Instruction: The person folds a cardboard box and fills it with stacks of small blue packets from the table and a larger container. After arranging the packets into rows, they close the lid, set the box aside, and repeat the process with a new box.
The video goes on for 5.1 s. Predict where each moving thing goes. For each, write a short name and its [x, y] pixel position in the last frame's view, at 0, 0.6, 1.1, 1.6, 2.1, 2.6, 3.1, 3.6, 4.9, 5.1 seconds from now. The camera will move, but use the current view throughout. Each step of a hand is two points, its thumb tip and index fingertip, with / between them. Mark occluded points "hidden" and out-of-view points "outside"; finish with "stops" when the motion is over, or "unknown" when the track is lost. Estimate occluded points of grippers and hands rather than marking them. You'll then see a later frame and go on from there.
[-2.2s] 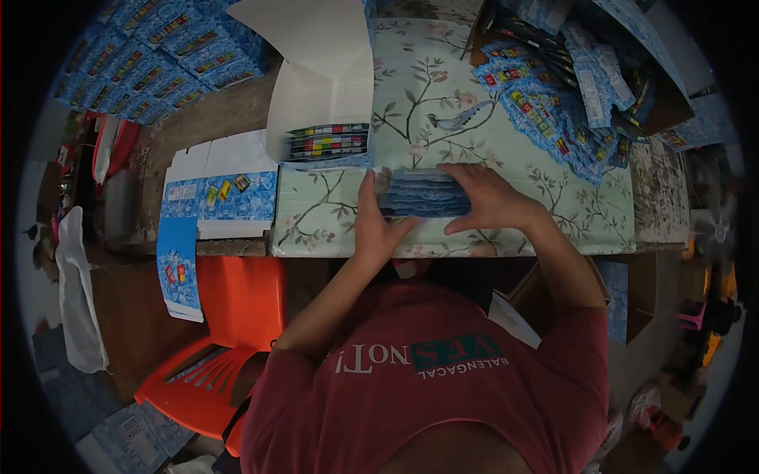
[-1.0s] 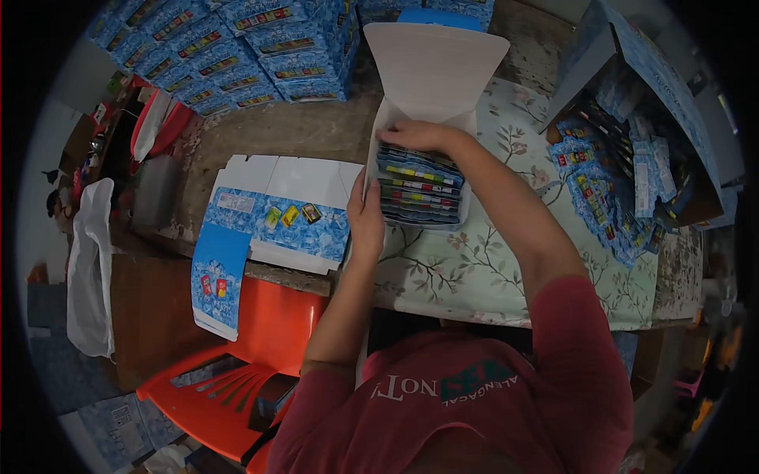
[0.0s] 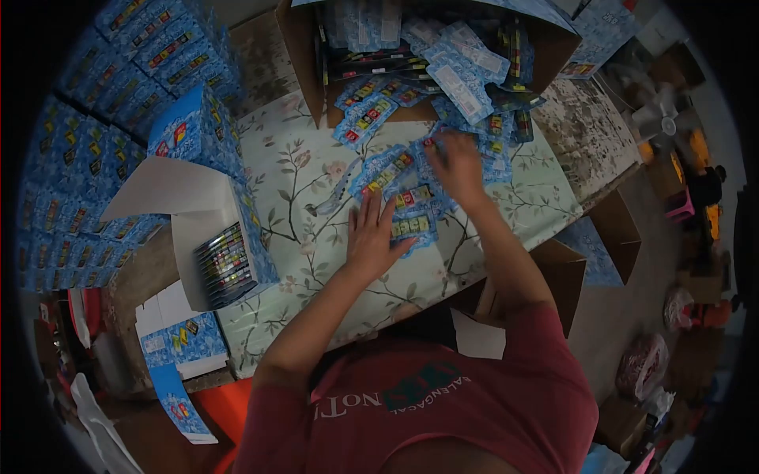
stack of blue packets: [409, 228] [359, 270] [302, 299] [306, 285] [363, 271] [364, 276] [335, 250] [375, 292] [383, 287] [386, 292]
left hand: [406, 233]/[392, 197] [355, 273]/[350, 254] [298, 305]/[291, 295] [288, 299]/[287, 289] [334, 290]/[328, 284] [346, 282]/[337, 269] [320, 262]/[321, 259] [354, 308]/[345, 283] [369, 311]/[368, 275] [368, 298]/[362, 266]
right hand: [426, 153]/[436, 135] [388, 190]/[402, 161] [389, 203]/[400, 184] [448, 186]/[447, 190] [401, 233]/[398, 228] [420, 166]/[426, 150] [370, 243]/[369, 239] [426, 202]/[432, 193] [459, 225]/[461, 200] [438, 245]/[423, 236]

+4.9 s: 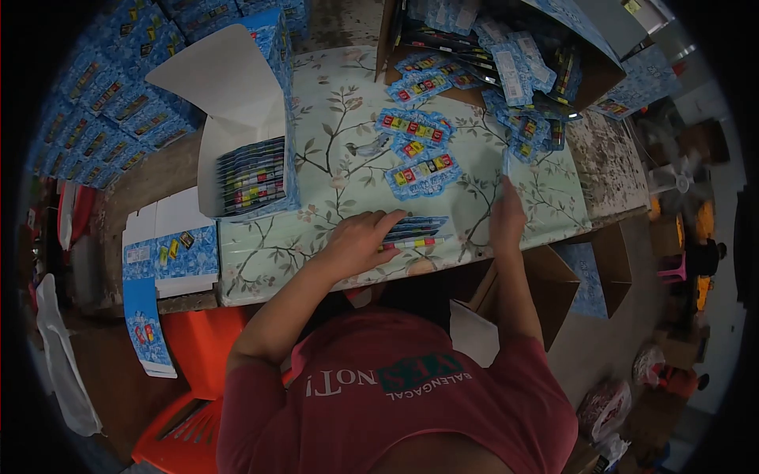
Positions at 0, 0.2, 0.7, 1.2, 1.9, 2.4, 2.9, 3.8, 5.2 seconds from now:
blue cardboard display box: [247, 154] [247, 154] [247, 154] [247, 154] [247, 154] [240, 149] [224, 139] [311, 169] [313, 173]
stack of blue packets: [412, 231] [421, 231] [412, 227] [414, 223] [406, 228] [334, 128] [240, 126] [304, 149] [306, 150]
small blue packet: [414, 126] [414, 126] [414, 126] [423, 142] [416, 177] hidden hidden hidden hidden
left hand: [390, 254]/[401, 215] [397, 237]/[409, 194] [390, 234]/[397, 191] [395, 249]/[395, 199] [398, 249]/[370, 187] [262, 162]/[244, 139] [219, 162]/[201, 147] [269, 191]/[260, 174] [262, 165]/[252, 154]
right hand: [488, 199]/[495, 177] [471, 207]/[460, 195] [408, 160]/[410, 155] [436, 142]/[433, 121] [417, 269]/[408, 205] [337, 169]/[347, 115] [254, 125]/[256, 94] [328, 141]/[331, 133] [366, 133]/[370, 135]

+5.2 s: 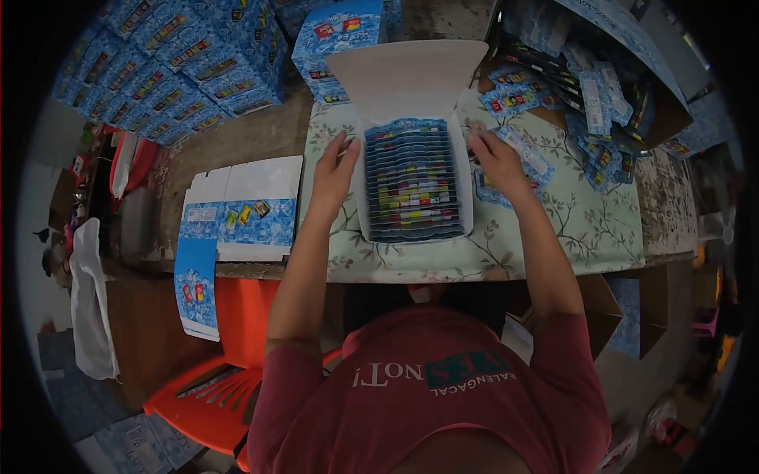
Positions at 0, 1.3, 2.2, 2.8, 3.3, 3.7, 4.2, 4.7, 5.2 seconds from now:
blue cardboard display box: [413, 166] [413, 187] [412, 189] outside [328, 15] stops
blue cardboard display box: [234, 220] [234, 220] [234, 220] [234, 220] [234, 220] [230, 229] [229, 227] [198, 144] [306, 130]
left hand: [363, 149]/[350, 136] [356, 195]/[375, 189] [385, 256]/[389, 218] [294, 9]/[291, 7] [303, 169]/[260, 147] [301, 236]/[283, 222] [297, 219]/[284, 223] [179, 196]/[179, 195] [154, 106]/[155, 81]
right hand: [470, 138]/[469, 140] [456, 209]/[443, 188] [448, 242]/[444, 213] outside [424, 129]/[428, 106] [463, 192]/[464, 174] [462, 190]/[463, 174] [472, 172]/[475, 156] [362, 143]/[370, 126]

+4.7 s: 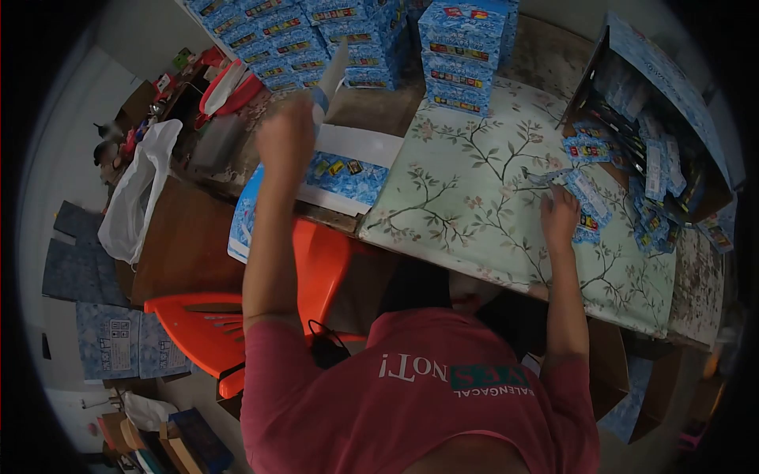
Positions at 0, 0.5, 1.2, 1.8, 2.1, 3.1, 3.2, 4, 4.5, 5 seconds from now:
blue cardboard display box: [326, 85] [456, 98] [535, 189] [477, 157] [488, 169] [492, 165] [495, 170] [484, 200] [477, 199] [499, 154]
left hand: [310, 109]/[307, 109] [418, 11]/[410, 2] [511, 203]/[500, 164] [427, 155]/[427, 146] [451, 158]/[440, 145] [438, 158]/[436, 152] [440, 158]/[447, 156] [442, 165]/[424, 150] [449, 154]/[448, 133] [499, 208]/[507, 189]
right hand: [544, 195]/[549, 182] [486, 117]/[493, 111] [564, 252]/[575, 257] [483, 172]/[489, 166] [478, 166]/[487, 165] [484, 128]/[477, 130] [489, 138]/[481, 140] [490, 187]/[492, 142] [555, 144]/[550, 137] [553, 205]/[562, 188]

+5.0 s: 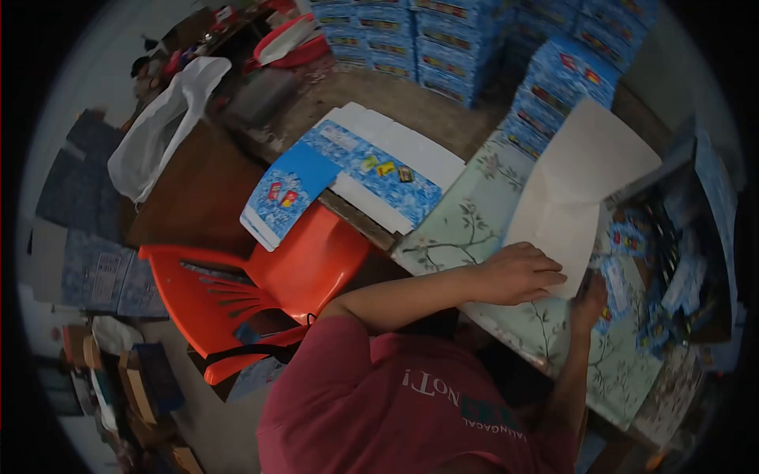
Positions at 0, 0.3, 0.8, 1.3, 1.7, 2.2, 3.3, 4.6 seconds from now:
blue cardboard display box: [557, 225] [556, 228] [556, 228] [556, 228] [556, 228] [556, 228] [548, 225] [528, 211]
clear ribbed plastic tray: [261, 95] [261, 95] [265, 92] [291, 95] [304, 105] [393, 99] [552, 244] hidden
stack of clear plastic trays: [262, 98] [262, 98] [267, 93] [296, 101] [306, 113] [303, 108] stops
left hand: [546, 294]/[562, 280] [337, 111]/[331, 104] [265, 108]/[262, 108] [302, 121]/[295, 120] [275, 94]/[274, 89] [355, 100]/[363, 100] [520, 239]/[523, 207] [596, 311]/[597, 305]
right hand: [581, 284]/[595, 272] [573, 277]/[582, 262] [579, 291]/[598, 279] [577, 292]/[594, 281] [577, 278]/[592, 266] [598, 280]/[602, 275] [628, 256]/[635, 251] [642, 343]/[638, 337]

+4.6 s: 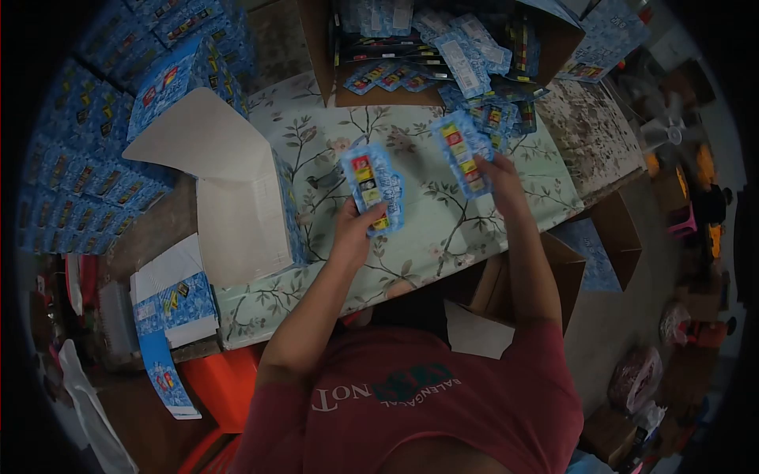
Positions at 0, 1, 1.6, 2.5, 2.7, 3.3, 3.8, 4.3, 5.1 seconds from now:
stack of blue packets: [372, 190] [404, 224] [385, 244] [407, 234] [408, 240] [409, 241] [408, 245] [410, 229] [390, 194]
small blue packet: hidden hidden hidden hidden [418, 189] [385, 159] [385, 159] [379, 161] hidden
left hand: [381, 202]/[379, 194] [388, 242]/[379, 215] [363, 261]/[358, 239] [392, 250]/[387, 198] [393, 258]/[391, 209] [393, 258]/[392, 216] [387, 263]/[388, 220] [390, 259]/[383, 206] [290, 264]/[249, 238]
right hand: [477, 154]/[469, 153] [462, 60]/[484, 24] [423, 211]/[424, 179] [401, 194]/[406, 183] [419, 182]/[423, 165] [446, 107]/[453, 98] [435, 128]/[449, 112] [384, 150]/[385, 133] [397, 235]/[409, 184]

